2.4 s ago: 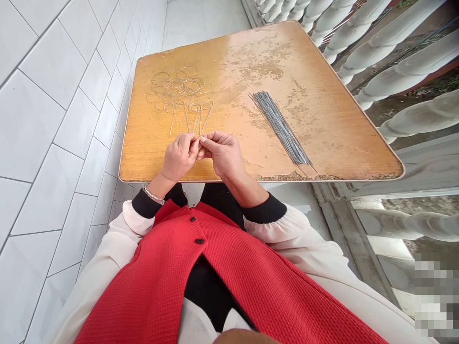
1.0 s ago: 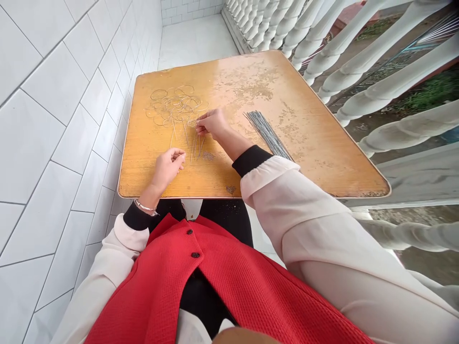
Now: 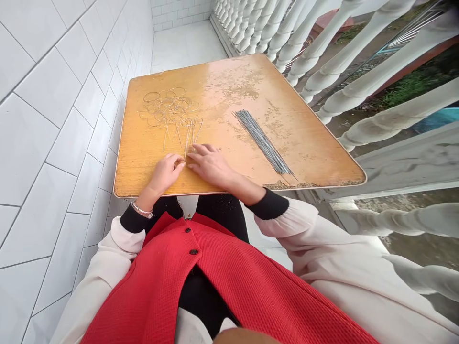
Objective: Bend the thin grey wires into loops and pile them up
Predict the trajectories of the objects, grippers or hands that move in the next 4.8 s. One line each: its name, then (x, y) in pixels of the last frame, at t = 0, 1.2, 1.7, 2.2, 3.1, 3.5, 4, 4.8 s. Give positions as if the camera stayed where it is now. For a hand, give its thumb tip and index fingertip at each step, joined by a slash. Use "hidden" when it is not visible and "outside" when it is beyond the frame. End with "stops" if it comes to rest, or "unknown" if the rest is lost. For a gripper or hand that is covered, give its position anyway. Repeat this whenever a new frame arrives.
thin grey wire: hidden (255, 127) (190, 154) (192, 160) (192, 147) stops
left hand: (181, 164)/(183, 164) (175, 167)/(177, 167) (176, 145)/(181, 139) (179, 148)/(168, 151) (176, 139)/(177, 139) (180, 140)/(180, 147) (180, 139)/(180, 147) (186, 134)/(182, 144)
right hand: (189, 165)/(184, 157) (258, 119)/(253, 127) (182, 154)/(185, 158) (180, 157)/(185, 160) (190, 147)/(187, 149) (183, 146)/(186, 151) (191, 138)/(192, 146) (195, 141)/(193, 149)

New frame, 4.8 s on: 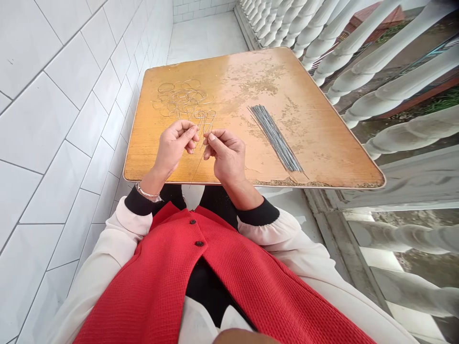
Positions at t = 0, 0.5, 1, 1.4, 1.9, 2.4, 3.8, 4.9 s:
left hand: (199, 123)/(194, 132) (191, 116)/(191, 134) (187, 117)/(194, 119) (187, 117)/(195, 121) (195, 139)/(195, 134) (206, 138)/(199, 142) (196, 124)/(195, 140) (196, 130)/(195, 136)
right hand: (208, 130)/(204, 139) (203, 131)/(202, 139) (201, 133)/(201, 139) (202, 130)/(202, 137) (203, 132)/(204, 139) (206, 131)/(207, 136) (200, 137)/(203, 143) (199, 137)/(200, 141)

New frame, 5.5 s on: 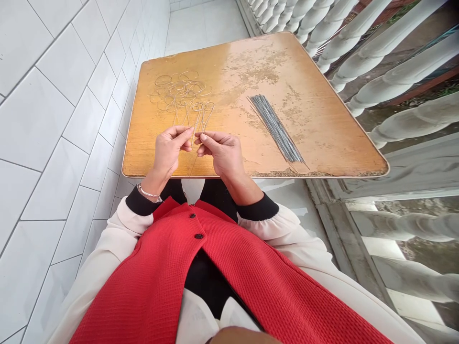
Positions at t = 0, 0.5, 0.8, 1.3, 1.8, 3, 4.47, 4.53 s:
thin grey wire: (196, 138) (197, 139) (195, 141) (196, 140) (200, 137) (204, 118) (201, 122) (201, 122)
left hand: (195, 127)/(192, 133) (191, 125)/(190, 131) (190, 129)/(190, 134) (190, 126)/(191, 132) (193, 121)/(191, 124) (194, 148)/(194, 148) (200, 154)/(200, 149) (200, 154)/(201, 149)
right hand: (195, 133)/(194, 137) (197, 135)/(197, 141) (196, 139)/(194, 144) (197, 140)/(194, 144) (197, 132)/(197, 140) (206, 111)/(208, 110) (205, 133)/(201, 130) (205, 134)/(201, 131)

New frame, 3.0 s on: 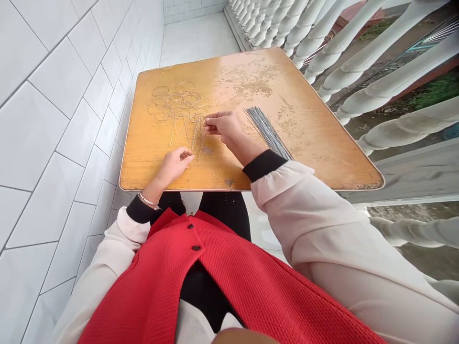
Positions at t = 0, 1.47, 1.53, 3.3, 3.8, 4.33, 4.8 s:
thin grey wire: (203, 132) (200, 135) (200, 136) (193, 136) stops
thin grey wire: hidden hidden hidden (267, 139) (273, 131) (225, 130) (192, 163)
left hand: (192, 158)/(192, 158) (198, 164)/(198, 159) (198, 164)/(199, 159) (194, 173)/(198, 173) (194, 173)/(198, 173) (192, 170)/(196, 165) (161, 143)/(165, 131)
right hand: (203, 121)/(206, 121) (202, 142)/(198, 139) (203, 143)/(198, 140) (265, 137)/(268, 131) (267, 122)/(266, 129) (221, 131)/(226, 134) (182, 163)/(185, 163)

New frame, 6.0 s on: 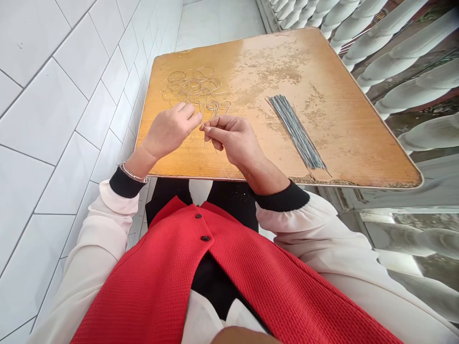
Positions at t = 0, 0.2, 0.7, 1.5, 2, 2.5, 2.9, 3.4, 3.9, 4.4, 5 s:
thin grey wire: (204, 128) (203, 126) (206, 124) (208, 125) (212, 122) (213, 124) (211, 126) (212, 128) (209, 129) (211, 127) (204, 130)
left hand: (195, 121)/(193, 130) (194, 119)/(195, 127) (198, 113)/(194, 124) (190, 112)/(193, 111) (196, 133)/(199, 127) (196, 133)/(196, 133) (205, 129)/(197, 133) (207, 128)/(200, 134) (205, 130)/(198, 136) (186, 119)/(184, 108) (191, 122)/(193, 128)
right hand: (195, 126)/(205, 134) (196, 122)/(204, 131) (203, 114)/(206, 124) (207, 115)/(209, 126) (209, 121)/(214, 128) (211, 115)/(215, 127) (211, 118)/(213, 125) (212, 121)/(213, 126) (210, 122)/(211, 128) (211, 120)/(212, 127) (204, 129)/(204, 128)

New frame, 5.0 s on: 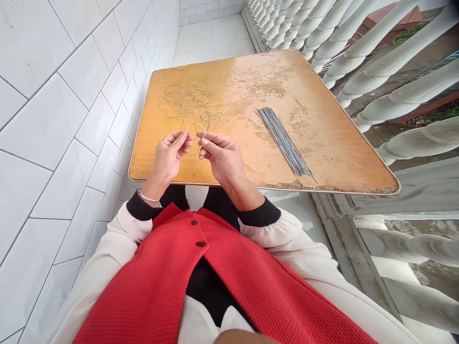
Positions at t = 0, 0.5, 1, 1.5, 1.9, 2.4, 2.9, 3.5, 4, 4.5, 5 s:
thin grey wire: (197, 139) (197, 142) (198, 134) (180, 132) (184, 132) (182, 133) (180, 129) (179, 116) stops
left hand: (185, 131)/(187, 136) (188, 136)/(188, 139) (177, 150)/(177, 146) (177, 154)/(176, 151) (177, 158)/(177, 155) (170, 131)/(175, 135) (171, 128)/(173, 136) (169, 108)/(171, 113) (176, 114)/(178, 122) (171, 111)/(174, 121) (169, 112)/(172, 123)
right hand: (197, 138)/(198, 136) (196, 138)/(198, 141) (198, 131)/(199, 130) (179, 129)/(180, 126) (184, 134)/(183, 130) (191, 129)/(185, 128) (184, 124)/(184, 131) (181, 114)/(182, 120) (181, 115)/(183, 120) (180, 120)/(183, 122) (178, 119)/(181, 122)

